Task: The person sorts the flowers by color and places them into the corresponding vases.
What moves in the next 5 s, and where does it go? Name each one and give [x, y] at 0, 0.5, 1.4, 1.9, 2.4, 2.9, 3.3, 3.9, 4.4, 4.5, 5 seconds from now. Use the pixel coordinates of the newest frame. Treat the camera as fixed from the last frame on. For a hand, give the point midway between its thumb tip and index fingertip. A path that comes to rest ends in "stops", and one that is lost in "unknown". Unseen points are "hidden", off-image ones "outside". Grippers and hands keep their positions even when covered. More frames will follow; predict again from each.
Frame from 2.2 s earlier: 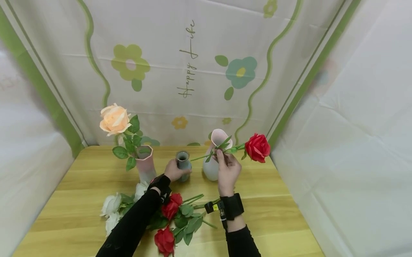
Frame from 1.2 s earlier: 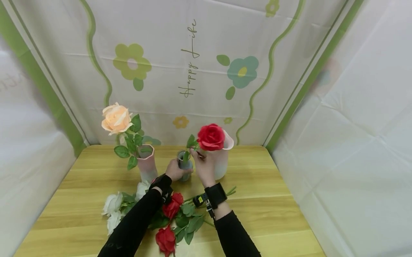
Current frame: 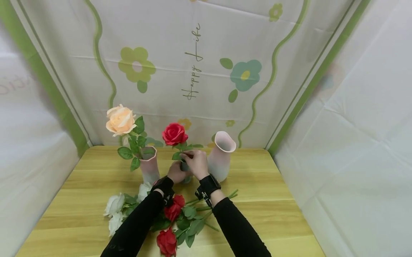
red rose: [175, 135] [186, 147] stops
red rose: [175, 208] [175, 208] [175, 208] [175, 208] [175, 207] [175, 207] [174, 210] [180, 208] [187, 188] [187, 186] [194, 161]
right hand: [180, 154] [191, 160] [206, 206] [208, 209] [208, 207] [207, 207] [210, 207] [212, 204] [217, 193] [216, 192] [215, 181]

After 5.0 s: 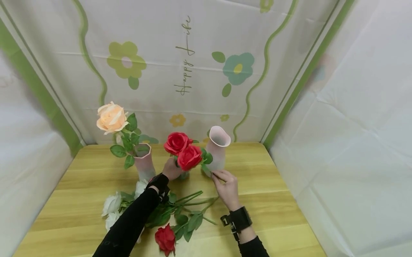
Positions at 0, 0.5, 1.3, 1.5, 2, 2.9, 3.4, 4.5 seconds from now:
red rose: [189, 157] [217, 136] [254, 131] [261, 133] [261, 129] [245, 124] [234, 126] [187, 169]
right hand: [210, 176] [217, 171] [221, 165] [220, 161] [218, 154] [201, 146] [194, 147] [185, 160]

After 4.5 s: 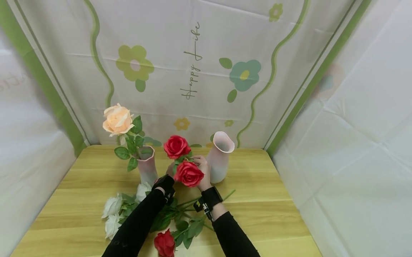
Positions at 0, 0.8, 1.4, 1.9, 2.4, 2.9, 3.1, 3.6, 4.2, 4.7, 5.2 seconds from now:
red rose: [165, 243] [165, 243] [165, 243] [163, 244] [163, 240] [160, 234] [162, 229] [186, 220] [232, 172] [282, 145] [274, 139]
right hand: [188, 164] [199, 198] [207, 217] [209, 217] [210, 217] [208, 211] [207, 208] [209, 204] [217, 189] [217, 171] [206, 155]

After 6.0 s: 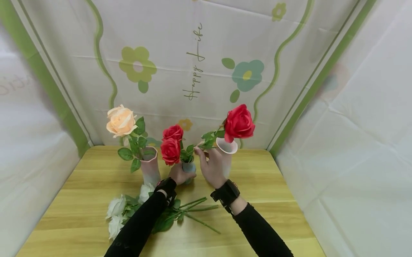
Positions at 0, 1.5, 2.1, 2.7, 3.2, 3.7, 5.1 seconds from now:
red rose: [239, 124] [214, 109] [207, 111] [202, 133] [193, 145] [197, 145] [202, 127]
right hand: [195, 149] [195, 148] [192, 148] [189, 155] [190, 160] [191, 159] [204, 206]

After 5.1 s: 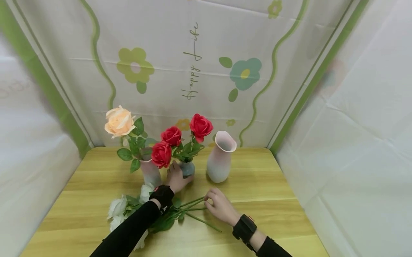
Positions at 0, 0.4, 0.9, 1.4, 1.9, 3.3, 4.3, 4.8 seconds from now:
white rose: [146, 192] [146, 192] [146, 192] [146, 192] [147, 192] [158, 201] [189, 222] [196, 210]
left hand: [183, 169] [184, 175] [204, 173] [218, 160] [222, 158] stops
right hand: [204, 205] [210, 210] [208, 211] [204, 220] [204, 219] [219, 212] [233, 194] [230, 190]

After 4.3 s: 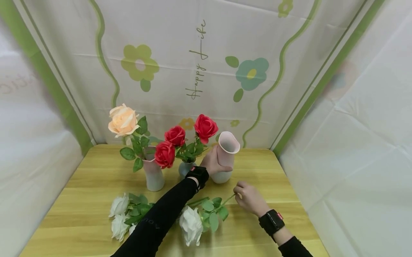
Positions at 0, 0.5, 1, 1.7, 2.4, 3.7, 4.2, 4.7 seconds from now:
white rose: [191, 224] [198, 213] [230, 156] [280, 115] [351, 99] [237, 104] [226, 121] [226, 121]
right hand: [236, 196] [234, 193] [232, 183] [242, 168] [253, 145] [232, 143] [239, 147] [234, 168]

